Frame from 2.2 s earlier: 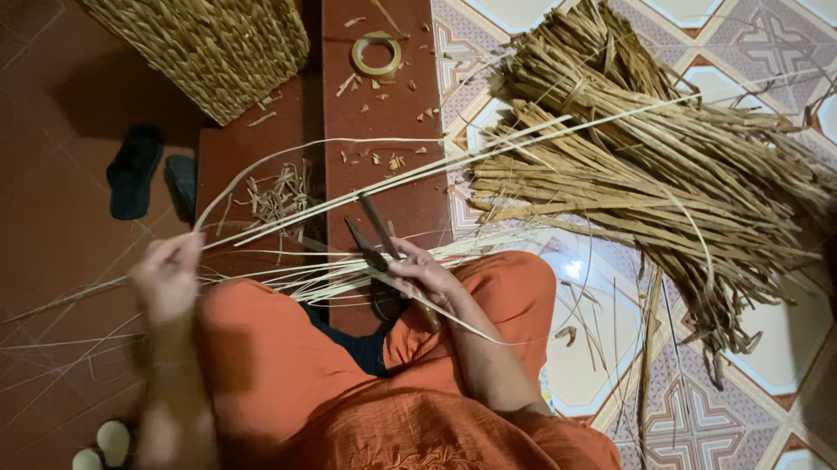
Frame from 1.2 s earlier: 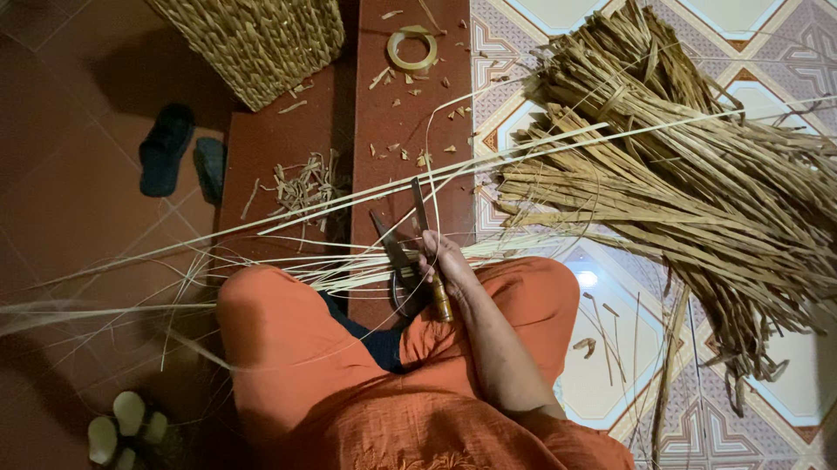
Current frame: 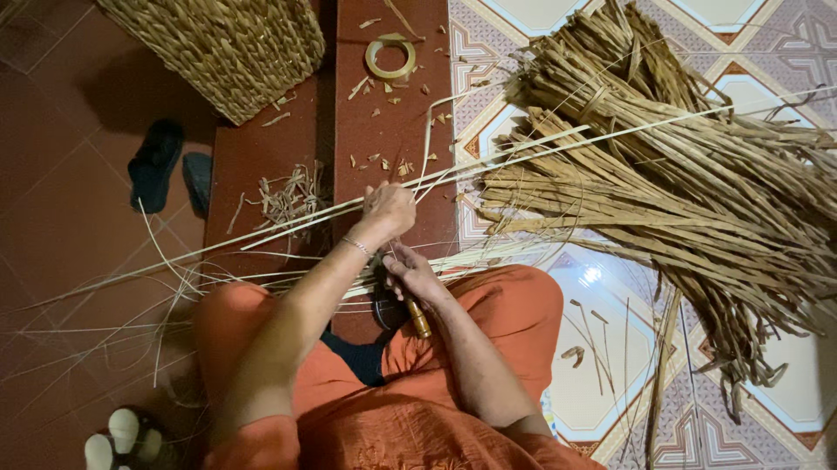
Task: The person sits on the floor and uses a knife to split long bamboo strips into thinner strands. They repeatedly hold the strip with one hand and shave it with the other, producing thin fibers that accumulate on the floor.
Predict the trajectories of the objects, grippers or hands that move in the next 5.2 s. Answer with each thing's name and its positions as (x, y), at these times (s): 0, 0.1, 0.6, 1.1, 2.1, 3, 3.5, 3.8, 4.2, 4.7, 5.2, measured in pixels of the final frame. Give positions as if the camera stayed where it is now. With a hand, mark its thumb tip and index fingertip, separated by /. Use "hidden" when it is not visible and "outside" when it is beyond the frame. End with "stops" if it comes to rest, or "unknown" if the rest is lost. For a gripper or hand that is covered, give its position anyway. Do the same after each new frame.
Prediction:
knife with wooden handle: (403, 279) (406, 274) (475, 233) (468, 228) (434, 227) (490, 235) (479, 230) (480, 230) (481, 225) (463, 226) (458, 236)
black-handled scissors: (383, 281) (383, 281) (383, 281) (383, 281) (383, 281) (383, 281) (372, 264) (365, 267) (344, 274) (364, 295) (372, 262)
thin kinked bamboo strand: (418, 187) (409, 169) (251, 182) (261, 183) (148, 236) (149, 213) (295, 140) stops
left hand: (412, 200)/(410, 208) (398, 182)/(398, 193) (412, 190)/(404, 176) (402, 189)/(400, 187) (285, 263)/(287, 266) (289, 262)/(301, 242) (375, 299)/(360, 294) (354, 302)/(356, 292) (317, 304)/(326, 296) (312, 319)/(334, 310) (324, 256)/(340, 252)
right hand: (385, 259)/(383, 246) (393, 253)/(391, 247) (465, 230)/(467, 224) (454, 226)/(461, 211) (443, 226)/(422, 212) (500, 214)/(488, 221) (491, 211)/(474, 215) (491, 213)/(475, 215) (493, 210)/(479, 216) (472, 210)/(457, 210) (456, 218)/(445, 231)

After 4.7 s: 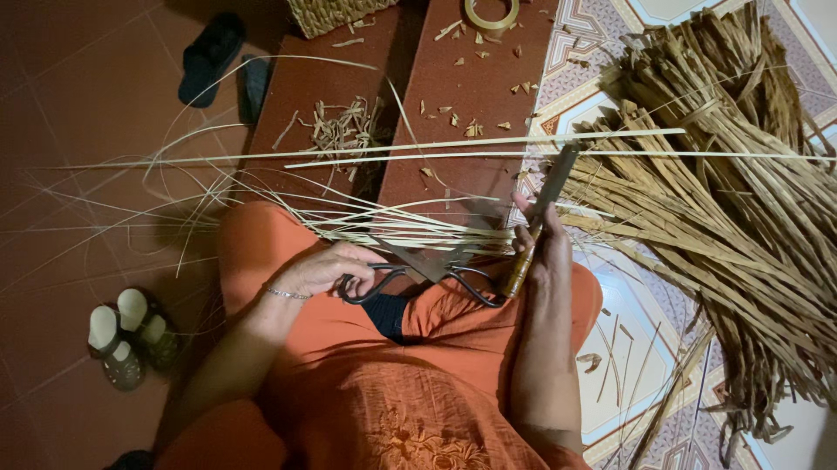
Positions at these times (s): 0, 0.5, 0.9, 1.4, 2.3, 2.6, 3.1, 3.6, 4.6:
knife with wooden handle: (540, 219) (528, 228) (525, 227) (584, 243) (653, 239) (646, 247) (637, 253) (634, 202) (617, 190)
black-handled scissors: (429, 266) (439, 233) (441, 209) (447, 226) stops
thin pale bamboo strand: hidden hidden hidden hidden (634, 145) (673, 106) (397, 146) (448, 154) (545, 169)
left hand: (368, 276)/(389, 272) (387, 213)/(402, 213) (402, 193)/(412, 194) (400, 243)/(416, 229) (584, 185)/(576, 191) (614, 153)/(612, 152) (331, 144)/(340, 136) (192, 185)/(185, 178) (503, 171)/(504, 175)
right hand: (556, 206)/(539, 202) (532, 209)/(516, 219) (534, 208)/(521, 216) (610, 235)/(587, 238) (655, 229)/(705, 237) (678, 250)/(699, 243) (661, 251)/(687, 240) (655, 204)/(698, 196) (646, 180)/(621, 184)

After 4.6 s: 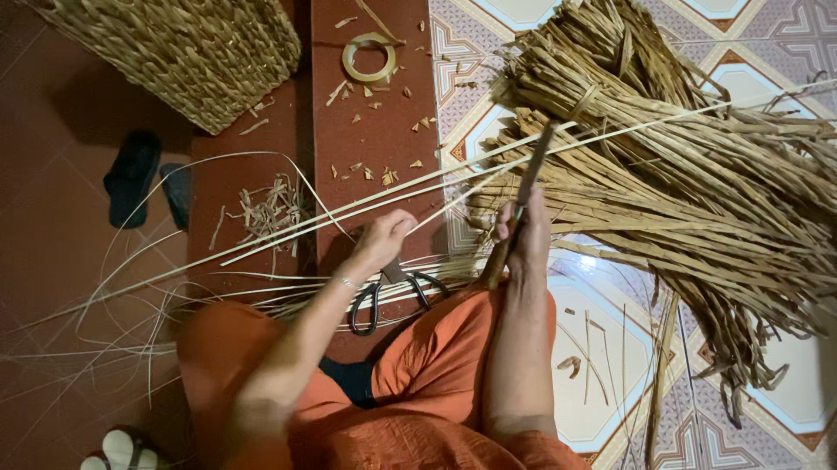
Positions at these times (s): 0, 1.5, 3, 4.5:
knife with wooden handle: (519, 206) (473, 217) (472, 216) (481, 223)
thin pale bamboo strand: (451, 204) (401, 229) hidden hidden
left hand: (411, 219)/(416, 220) (355, 263)/(346, 230) (342, 261)/(348, 265) (362, 200)/(361, 187)
right hand: (540, 190)/(521, 199) (488, 200)/(451, 201) (473, 194)/(487, 168) (485, 197)/(491, 187)

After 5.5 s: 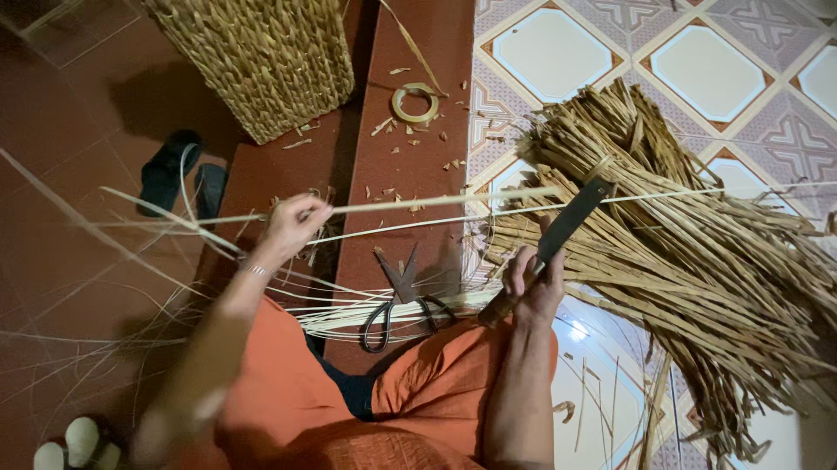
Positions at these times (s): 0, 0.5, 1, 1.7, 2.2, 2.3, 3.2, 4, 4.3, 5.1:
knife with wooden handle: (547, 251) (504, 272) (477, 280) (477, 244) (484, 235) (480, 237) (472, 243) stops
black-handled scissors: (404, 294) (404, 294) (404, 294) (404, 294) (404, 294) (404, 294) (402, 297) (406, 286) (420, 275) (394, 285)
long tapered bamboo strip: (327, 210) (255, 251) (229, 256) (217, 268) (197, 244) (193, 244) (149, 263) (149, 259) (156, 260) (149, 263)
left hand: (329, 212)/(329, 214) (293, 251)/(296, 250) (339, 255)/(341, 247) (422, 267)/(421, 268) (386, 244)/(386, 246) (377, 243)/(378, 245) (354, 256)/(354, 257) (349, 241)/(349, 242) (351, 244)/(352, 245) (363, 246)/(368, 243)
right hand: (566, 249)/(547, 218) (519, 271)/(502, 247) (496, 274)/(468, 312) (466, 240)/(489, 213) (476, 230)/(495, 219) (467, 233)/(476, 225) (383, 321)/(402, 293) (376, 297)/(393, 285) (388, 281)/(410, 261) (374, 301)/(399, 267)

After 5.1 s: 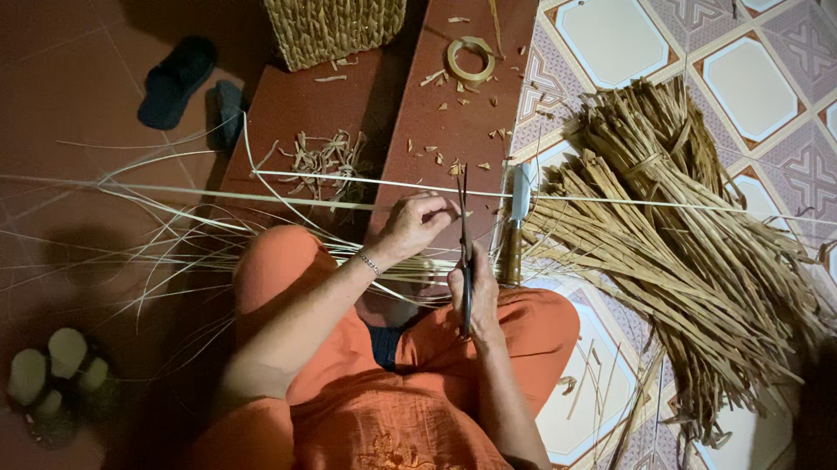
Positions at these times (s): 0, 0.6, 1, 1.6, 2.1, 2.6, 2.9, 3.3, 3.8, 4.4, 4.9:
knife with wooden handle: (517, 223) (517, 223) (517, 223) (517, 223) (517, 223) (517, 223) (520, 220) (531, 195) (518, 258) (520, 281) (516, 283)
black-handled scissors: (466, 255) (462, 253) (461, 249) (474, 246) (456, 237) (446, 241) (456, 245) stops
long tapered bamboo strip: (235, 196) (246, 202) (243, 208) (240, 188) (243, 176) (253, 180) (266, 192) (267, 191) (294, 195) (303, 201) (302, 204)
left hand: (449, 214)/(454, 212) (448, 218)/(449, 217) (448, 216)/(449, 215) (460, 229)/(456, 228) (438, 196)/(434, 195) (441, 204)/(437, 204) (451, 209)/(447, 209) (468, 207)/(468, 205) (492, 231)/(492, 230) (502, 250)/(497, 248) (502, 252)/(498, 252)
right hand: (452, 268)/(472, 239) (446, 257)/(465, 262) (451, 256)/(461, 255) (459, 249)/(468, 250) (449, 252)/(465, 225) (453, 247)/(462, 247) (514, 221)/(529, 216) (526, 215)/(553, 199) (551, 257)/(509, 253) (550, 279)/(511, 274) (548, 282)/(506, 278)

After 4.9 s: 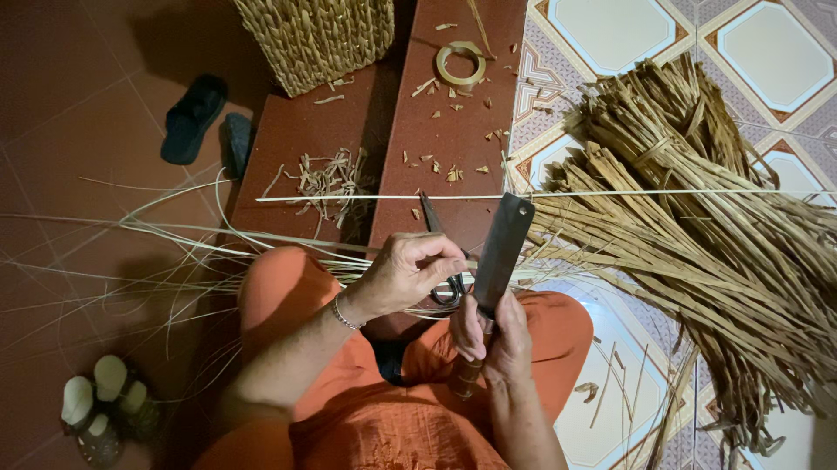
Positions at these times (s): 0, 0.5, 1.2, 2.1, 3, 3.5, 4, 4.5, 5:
knife with wooden handle: (489, 295) (488, 298) (504, 288) (499, 296) (564, 298) (550, 308) (548, 313) (511, 315) (503, 318)
long tapered bamboo strip: (242, 234) (242, 239) (252, 233) (264, 247) (278, 236) (292, 239) (289, 248) (293, 252) (295, 256)
left hand: (463, 264)/(461, 264) (468, 272)/(462, 270) (455, 272)/(454, 264) (461, 285)/(454, 286) (455, 256)/(458, 254) (463, 266)/(464, 263) (464, 279)/(466, 272) (475, 286)/(475, 287) (472, 296)/(465, 297)
right hand: (513, 294)/(471, 291) (510, 303)/(469, 277) (527, 284)/(485, 271) (519, 301)/(472, 307) (589, 293)/(540, 253) (576, 298)/(528, 261) (568, 297)/(519, 270) (533, 303)/(482, 292) (524, 316)/(475, 299)

